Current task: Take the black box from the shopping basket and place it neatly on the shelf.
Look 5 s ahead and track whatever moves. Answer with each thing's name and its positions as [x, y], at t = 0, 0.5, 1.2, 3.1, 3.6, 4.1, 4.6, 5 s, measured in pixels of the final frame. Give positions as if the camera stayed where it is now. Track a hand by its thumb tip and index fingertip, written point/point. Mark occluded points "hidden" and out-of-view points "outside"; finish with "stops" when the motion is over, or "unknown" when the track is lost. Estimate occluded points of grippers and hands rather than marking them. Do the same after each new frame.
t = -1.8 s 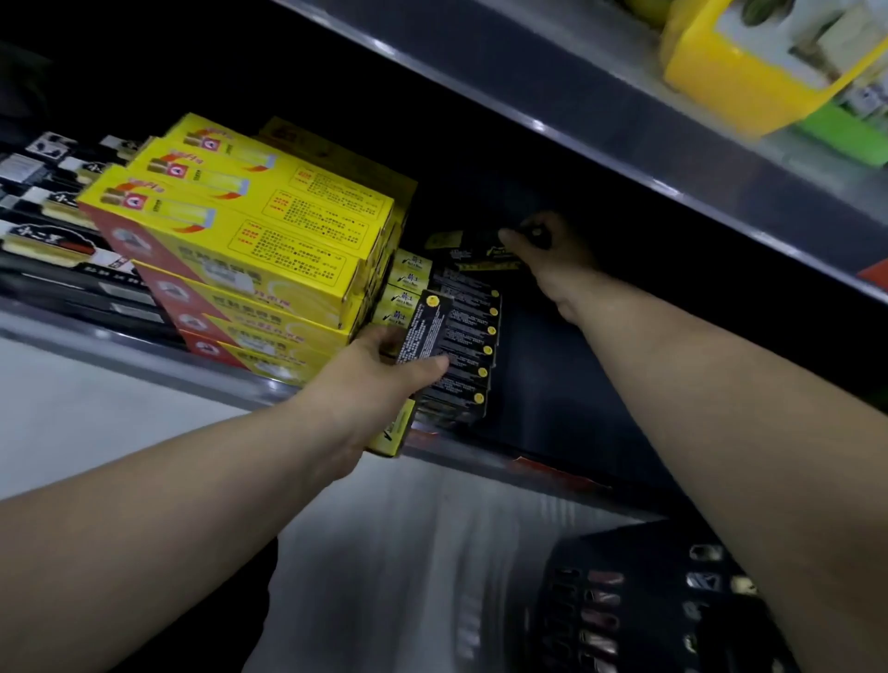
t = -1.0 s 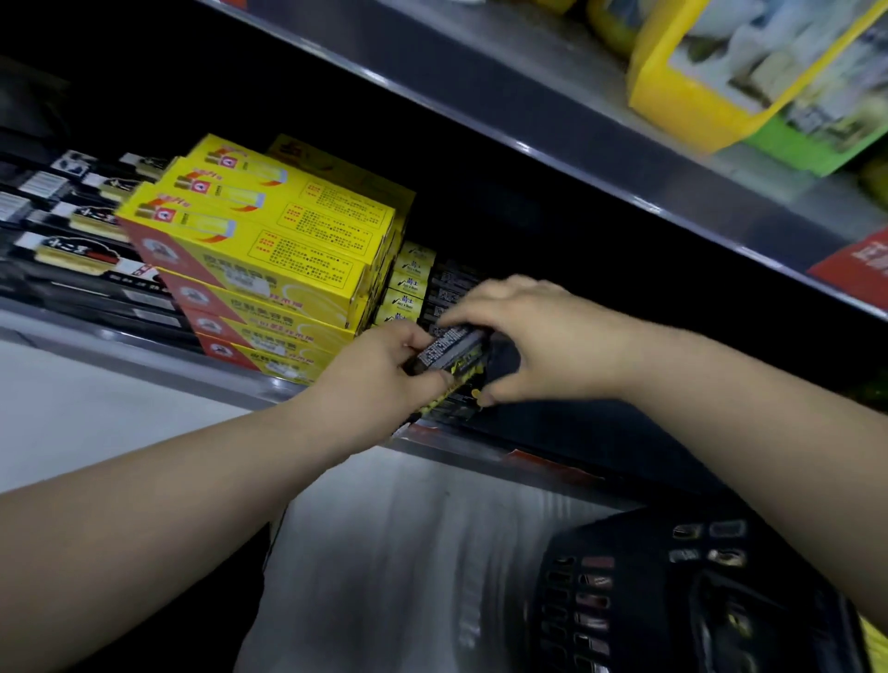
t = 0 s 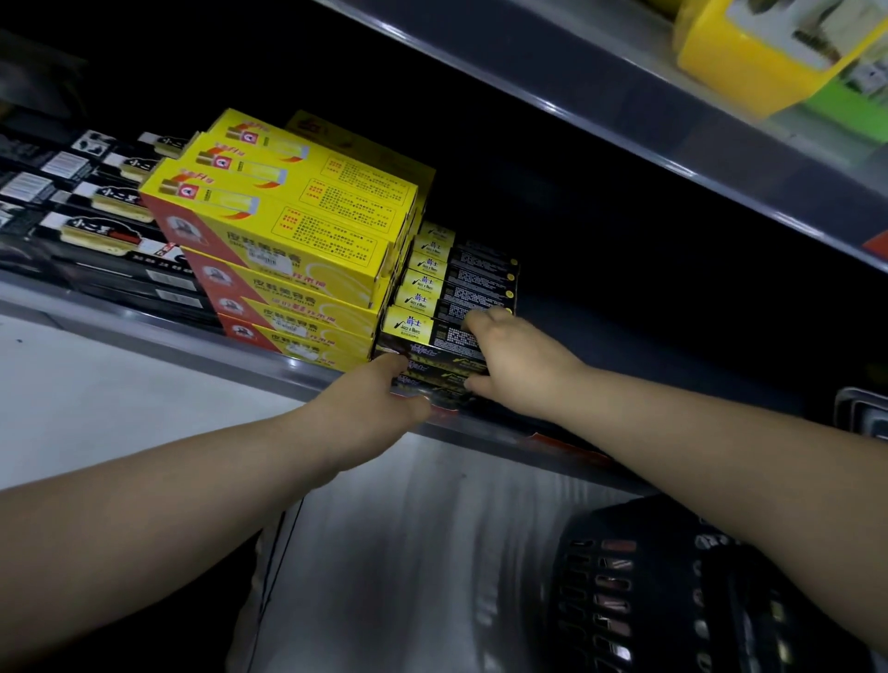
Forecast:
black box with yellow end: [437, 337] [455, 340] [466, 349] stops
left hand: [427, 391]/[409, 345] [445, 387]/[461, 362] outside outside outside outside outside outside
right hand: [462, 377]/[457, 316] [519, 362]/[514, 325] outside/[834, 660] outside outside outside outside outside

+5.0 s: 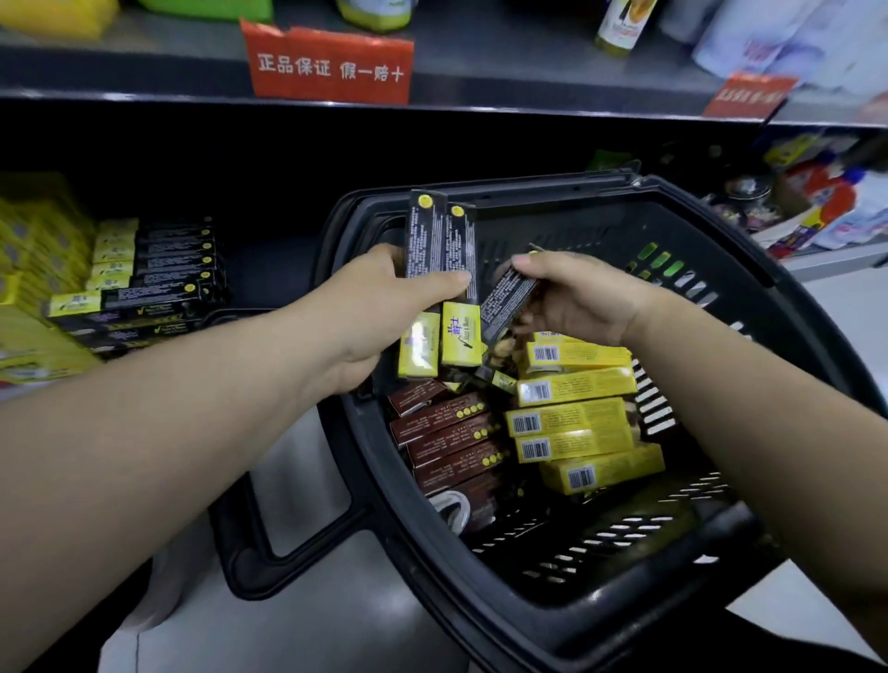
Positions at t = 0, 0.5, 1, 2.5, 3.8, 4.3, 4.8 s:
black box with yellow end: [422, 282] [331, 318] outside [90, 334] [115, 287] [151, 227] [119, 230]
black box with yellow end: [462, 284] [387, 327] [14, 341] [112, 264] [124, 277] stops
black box with yellow end: [502, 308] [460, 382] outside hidden hidden [120, 298] [120, 298]
left hand: [470, 278]/[447, 265] [399, 330]/[385, 270] [34, 331]/[36, 311] [77, 282]/[93, 305] [122, 294]/[98, 278] [140, 321]/[112, 290] [159, 297]/[144, 265]
right hand: [503, 271]/[492, 289] [426, 199]/[401, 223] [202, 176]/[277, 214] [87, 213]/[87, 215] [109, 294]/[70, 272] [172, 224]/[175, 206] [169, 231]/[169, 216]

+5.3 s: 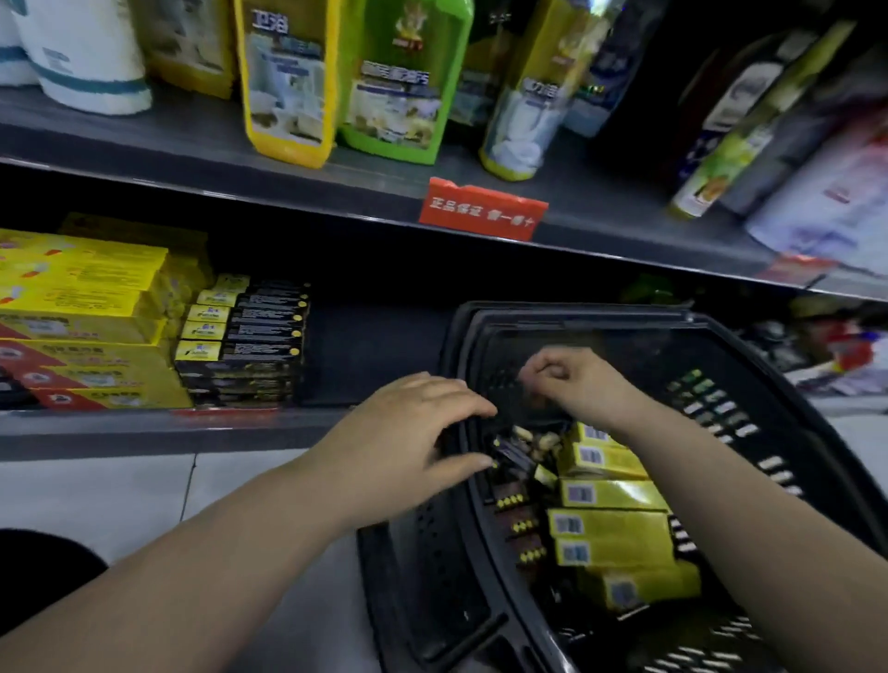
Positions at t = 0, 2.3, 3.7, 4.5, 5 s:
black box with yellow end: hidden [581, 423] [577, 444] [522, 394] [378, 379]
black box with yellow end: hidden hidden [602, 473] [560, 408] [420, 395]
black box with yellow end: hidden hidden hidden [614, 434] [512, 403]
left hand: [506, 455]/[520, 394] [595, 442]/[569, 420] [601, 490]/[564, 439] [568, 429]/[541, 391] [426, 415]/[412, 387]
right hand: [527, 381]/[519, 386] [526, 532]/[524, 511] [594, 606]/[581, 604] [609, 360]/[573, 372] [528, 310]/[536, 333]

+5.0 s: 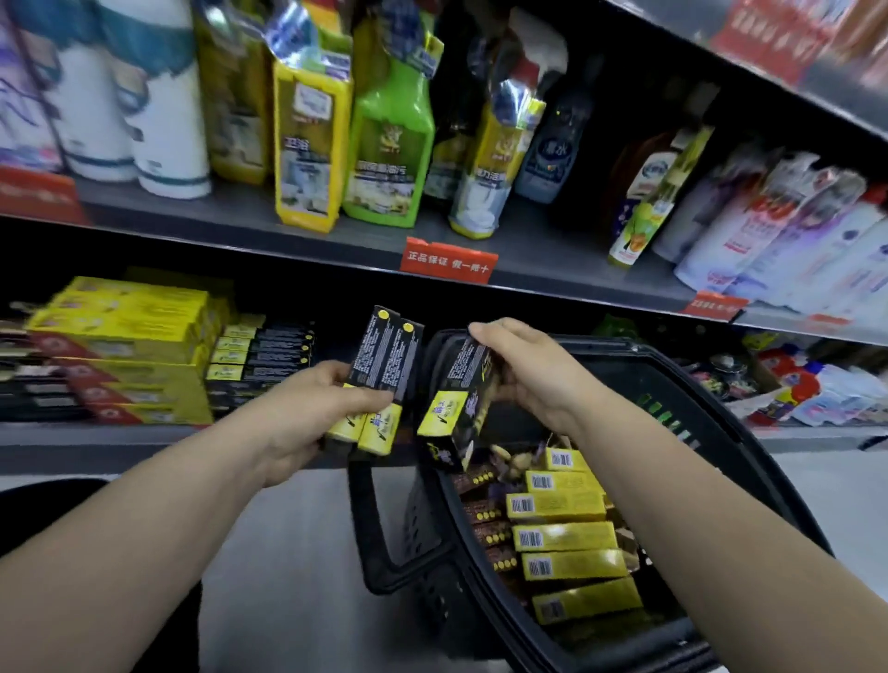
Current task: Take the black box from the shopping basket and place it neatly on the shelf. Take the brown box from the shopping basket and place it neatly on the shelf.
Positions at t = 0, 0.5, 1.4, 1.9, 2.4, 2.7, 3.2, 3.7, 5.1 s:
black box with yellow end: [362, 375] [219, 395] [225, 358] [238, 339] [236, 342] [236, 337] [250, 331] [279, 303] [273, 316]
black box with yellow end: [391, 386] [252, 396] [259, 364] [275, 348] [274, 288] [277, 318] [273, 322] stops
black box with yellow end: [458, 393] [321, 328] [276, 329] [272, 331] stops
left hand: [395, 399]/[387, 382] [258, 399]/[242, 407] [263, 366]/[254, 372] [275, 353]/[261, 344] [249, 353]/[232, 358] [247, 350]/[238, 352] [257, 339]/[246, 333] [286, 373]/[273, 348] [393, 386]/[403, 372]
right hand: [468, 326]/[474, 343] [344, 321]/[347, 333] [303, 328]/[297, 319] [262, 330]/[274, 311] [288, 276]/[304, 260] [282, 309]/[301, 306] [270, 338]/[242, 315] [308, 306]/[309, 290] [412, 368]/[395, 355]

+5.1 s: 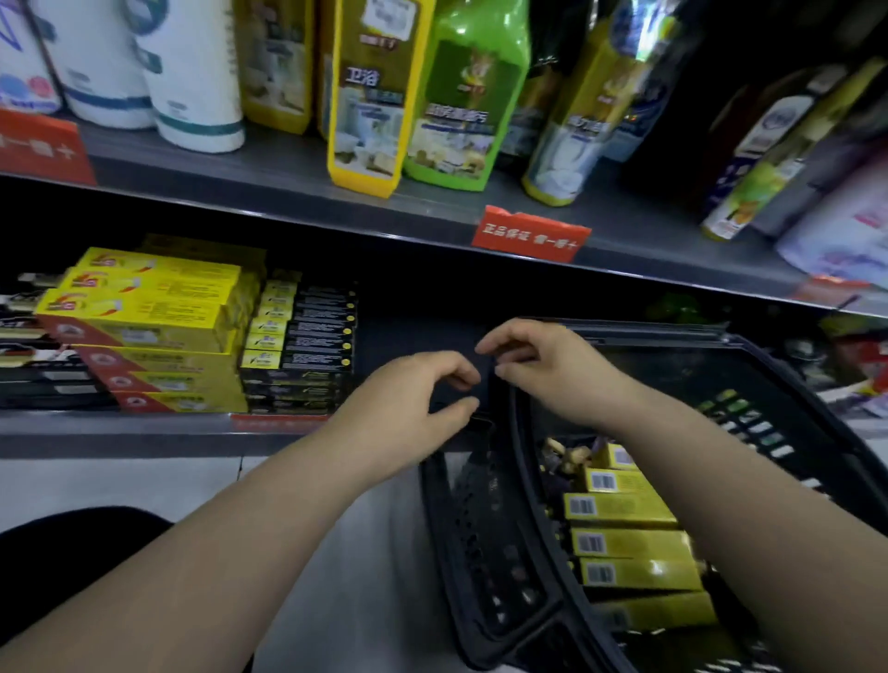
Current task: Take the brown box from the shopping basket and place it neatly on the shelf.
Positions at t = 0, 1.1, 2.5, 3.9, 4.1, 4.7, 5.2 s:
yellow carton with barcode: [624, 482] [657, 471] [626, 435] [679, 460] [584, 437] [290, 397] [293, 348]
yellow carton with barcode: [620, 509] [620, 509] [629, 559] [691, 424] [628, 415] [412, 372] [456, 438]
left hand: [479, 398]/[488, 378] [617, 443]/[625, 420] [604, 389]/[622, 406] [678, 397]/[694, 415] [608, 401]/[622, 404] [327, 376]/[327, 380] [321, 343]/[318, 343]
right hand: [492, 369]/[474, 355] [650, 491]/[649, 469] [628, 530]/[607, 505] [670, 407]/[683, 294] [635, 352]/[597, 349] [406, 331]/[396, 347] [439, 408]/[449, 434]

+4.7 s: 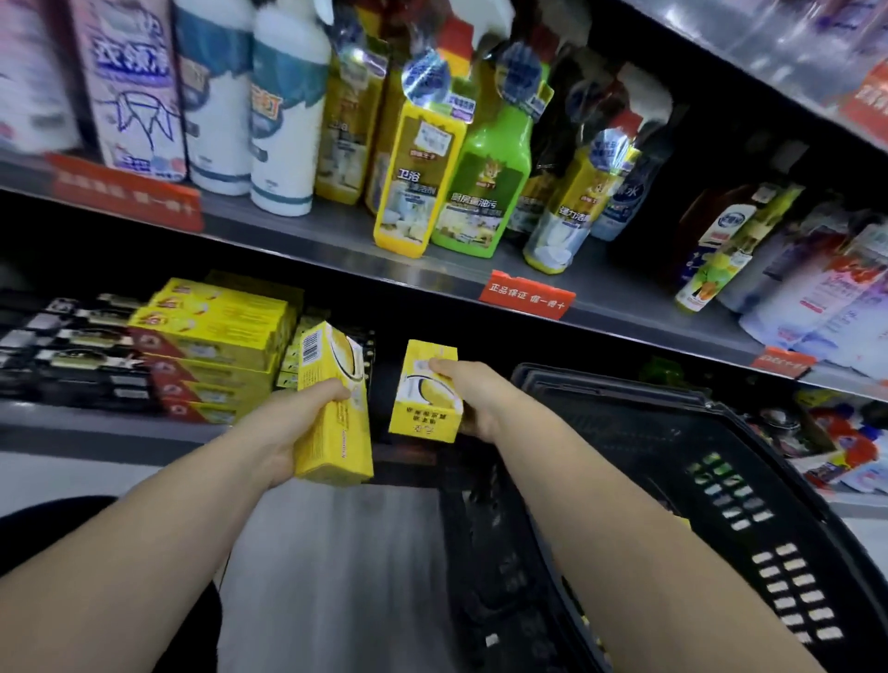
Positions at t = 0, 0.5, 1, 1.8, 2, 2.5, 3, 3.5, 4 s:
yellow carton with barcode: [333, 402] [338, 375] [332, 361] [368, 372] [383, 371] [408, 400] [417, 388] [406, 401] [390, 394]
yellow carton with barcode: [427, 391] [462, 452] [410, 403] [399, 416] stops
left hand: [357, 393]/[356, 397] [350, 369]/[348, 369] [333, 351]/[327, 349] [366, 362]/[359, 355] [381, 366]/[379, 365] [397, 398]/[391, 353] [361, 413]/[353, 373] [367, 406]/[364, 373] [497, 417]/[502, 392]
right hand: [422, 363]/[414, 374] [444, 428]/[451, 450] [415, 411]/[405, 382] [409, 361]/[409, 336] [388, 366]/[399, 366] [404, 404]/[403, 377] [428, 389]/[422, 366] [415, 431]/[419, 390] [518, 409]/[520, 397]

